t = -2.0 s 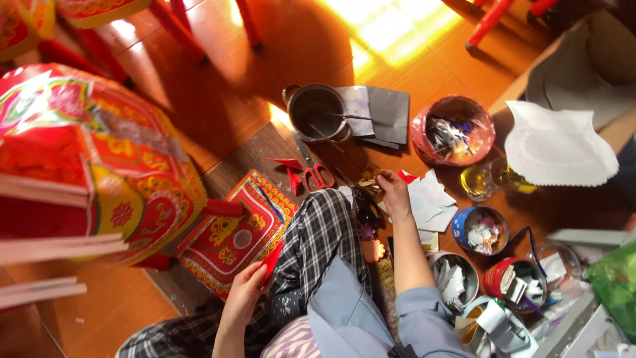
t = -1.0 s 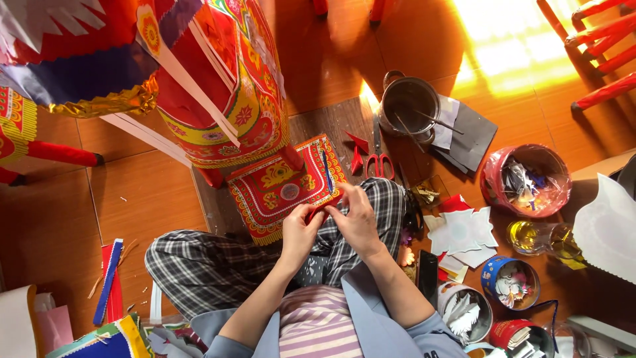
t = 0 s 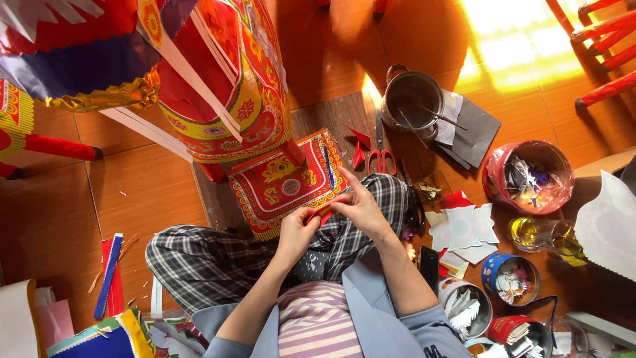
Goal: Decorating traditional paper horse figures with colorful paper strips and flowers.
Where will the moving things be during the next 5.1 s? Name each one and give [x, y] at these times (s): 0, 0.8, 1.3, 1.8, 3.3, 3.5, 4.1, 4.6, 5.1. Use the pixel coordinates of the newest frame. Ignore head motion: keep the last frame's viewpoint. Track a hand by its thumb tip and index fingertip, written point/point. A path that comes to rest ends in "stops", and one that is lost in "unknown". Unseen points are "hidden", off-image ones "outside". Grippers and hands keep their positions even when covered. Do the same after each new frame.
red paper horse ear: [322, 214] [310, 195] [338, 154] stops
red paper horse ear: hidden hidden [294, 195] [296, 198] [316, 235] [326, 234] [311, 219] [315, 215] [323, 194]
small gold foil strip: hidden hidden hidden hidden hidden hidden [431, 185] [438, 185] [341, 194]
left hand: [319, 219]/[322, 215] [303, 203]/[305, 200] [288, 202]/[293, 208] [291, 204]/[289, 205] [313, 237]/[316, 240] [317, 237]/[316, 240] [307, 223]/[310, 220] [310, 219]/[315, 218] [325, 204]/[321, 191]
right hand: [331, 207]/[339, 165] [303, 216]/[307, 210] [342, 147]/[342, 153] [378, 100]/[392, 102] [331, 233]/[331, 232] [352, 230]/[350, 230] [441, 196]/[429, 181] [445, 197]/[446, 182] [358, 215]/[342, 193]

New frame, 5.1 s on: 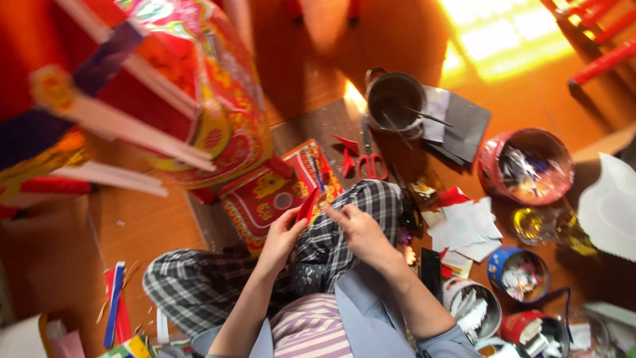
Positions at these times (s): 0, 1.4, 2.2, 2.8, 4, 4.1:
red paper horse ear: [324, 167] [324, 167] [324, 167] [322, 179] [272, 203] [273, 203]
red paper horse ear: [306, 207] [301, 221] [302, 215] [292, 200] [283, 200] [283, 199]
small gold foil strip: hidden hidden [320, 162] hidden [272, 199] [273, 198]
small gold foil strip: [322, 207] [302, 217] [302, 209] [294, 199] [283, 196] [284, 196]
thin glue stick: [396, 131] [396, 131] [396, 131] [396, 131] [385, 122] [385, 122]
left hand: [307, 218]/[305, 204] [294, 231]/[300, 228] [298, 226]/[290, 203] [292, 231]/[303, 216] [289, 222]/[289, 224] [290, 222]/[290, 224]
right hand: [342, 226]/[321, 206] [303, 217]/[315, 183] [310, 204]/[313, 179] [324, 184]/[323, 180] [396, 148]/[394, 134] [397, 149]/[393, 136]

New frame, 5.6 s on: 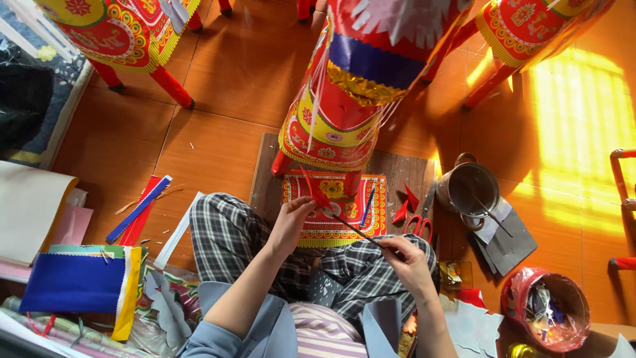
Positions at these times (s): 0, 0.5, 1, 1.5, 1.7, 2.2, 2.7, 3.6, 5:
red paper horse ear: [312, 188] [298, 190] [301, 183] [336, 198] [336, 186] [232, 148] outside outside outside
red paper horse ear: [321, 195] [309, 198] [311, 190] [345, 202] [355, 187] [472, 134] outside outside outside
small gold foil strip: hidden hidden hidden hidden [353, 184] hidden hidden outside outside
thin glue stick: [360, 233] [357, 227] [447, 214] hidden hidden hidden hidden hidden hidden
left hand: [316, 200]/[325, 206] [298, 206]/[308, 209] [302, 203]/[309, 206] [337, 216]/[337, 219] [336, 213]/[334, 218] [245, 168]/[244, 140] outside outside outside
right hand: [382, 251]/[377, 243] [372, 240]/[367, 232] [451, 227]/[445, 221] [371, 222]/[352, 195] [341, 215]/[339, 214] [448, 160]/[458, 160] outside outside outside

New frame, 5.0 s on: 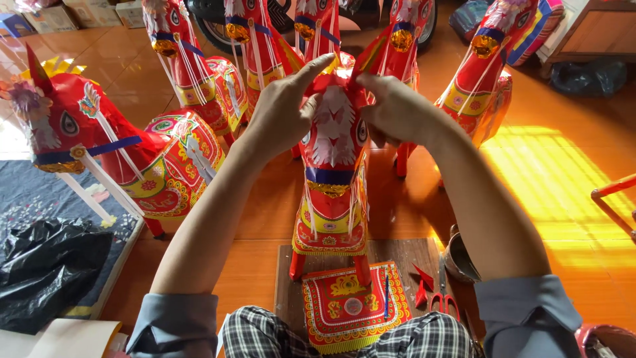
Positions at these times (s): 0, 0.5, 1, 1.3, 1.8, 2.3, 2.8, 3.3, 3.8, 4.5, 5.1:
red paper horse ear: [290, 58] [292, 55] [293, 54] [299, 54] [291, 42] [291, 42] hidden hidden hidden hidden hidden
small gold foil strip: [289, 56] [291, 53] [293, 53] [300, 53] [294, 44] [294, 44] hidden hidden hidden hidden hidden
left hand: [310, 104]/[332, 54] [315, 100]/[329, 49] [323, 101]/[326, 83] [326, 103]/[329, 93] [302, 71]/[313, 41] [346, 55]/[360, 18] [349, 43]/[350, 37] unknown
right hand: [364, 114]/[350, 104] [369, 120]/[348, 98] [364, 117]/[350, 94] [364, 120]/[356, 98] [369, 114]/[353, 93] [371, 111]/[359, 87] [397, 163]/[393, 147] [411, 251]/[404, 241] [501, 351]/[503, 356] outside outside

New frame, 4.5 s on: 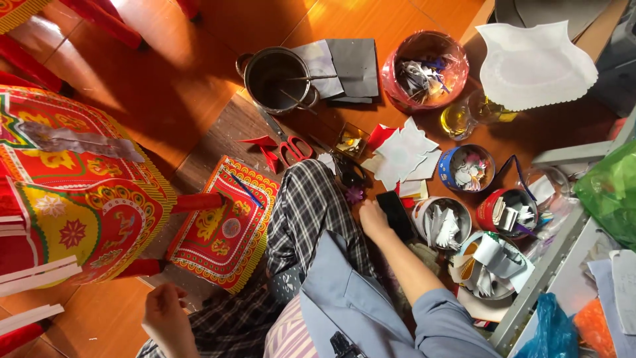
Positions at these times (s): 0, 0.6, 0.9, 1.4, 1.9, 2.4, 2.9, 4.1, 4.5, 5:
thin glue stick: [297, 101] [297, 101] [297, 101] [297, 101] [292, 98] [280, 118] [259, 110] [255, 222] [298, 92] [309, 96]
peach paper flower: hidden [366, 206] [368, 209] [253, 205] [234, 229] [219, 223] [213, 234] [213, 236] [223, 237] [224, 245]
left hand: [167, 287]/[178, 291] [203, 275]/[206, 273] [202, 280]/[204, 276] [258, 218]/[258, 208] [228, 239]/[233, 229] [210, 241]/[209, 228] [205, 243]/[208, 234] [204, 252]/[204, 241] [212, 247]/[212, 245] [212, 254]/[213, 252]
right hand: [370, 210]/[364, 206] [376, 218]/[366, 217] [372, 225]/[372, 229] [272, 218]/[255, 208] [301, 110]/[293, 96] [299, 140]/[294, 130] [288, 128]/[278, 126] [294, 227]/[275, 224] [314, 105]/[312, 103] [345, 152]/[348, 159]

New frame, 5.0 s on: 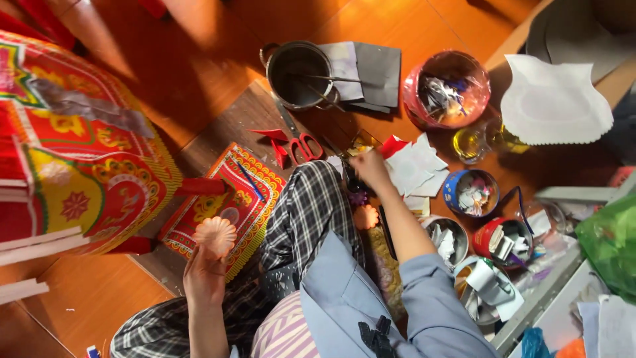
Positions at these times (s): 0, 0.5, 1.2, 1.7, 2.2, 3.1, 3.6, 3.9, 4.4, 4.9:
thin glue stick: [324, 97] [324, 97] [324, 97] [324, 97] [324, 97] [324, 97] [324, 97] [324, 97] [311, 89] [298, 113]
peach paper flower: [216, 237] [220, 236] [218, 239] [225, 241] [232, 241] [230, 242] [227, 246] [221, 235] [220, 219] [212, 215]
purple paper flower: [359, 198] [356, 194] [356, 197] [341, 193] [270, 218] [229, 255] [227, 247] hidden hidden hidden
left hand: [203, 245]/[204, 243] [208, 244]/[212, 239] [205, 247]/[208, 239] [211, 249]/[220, 225] [218, 245]/[225, 231] [220, 254]/[229, 245] [232, 246]/[229, 236] [209, 230]/[222, 224] [213, 224]/[203, 225] [202, 223]/[207, 214]
right hand: [351, 160]/[353, 168] [360, 196]/[361, 196] [364, 201]/[358, 194] [341, 199]/[338, 179] [265, 219]/[264, 208] [220, 256]/[216, 222] [232, 239]/[234, 232] [229, 249]/[223, 249] [322, 107]/[315, 99] [308, 137]/[303, 125]

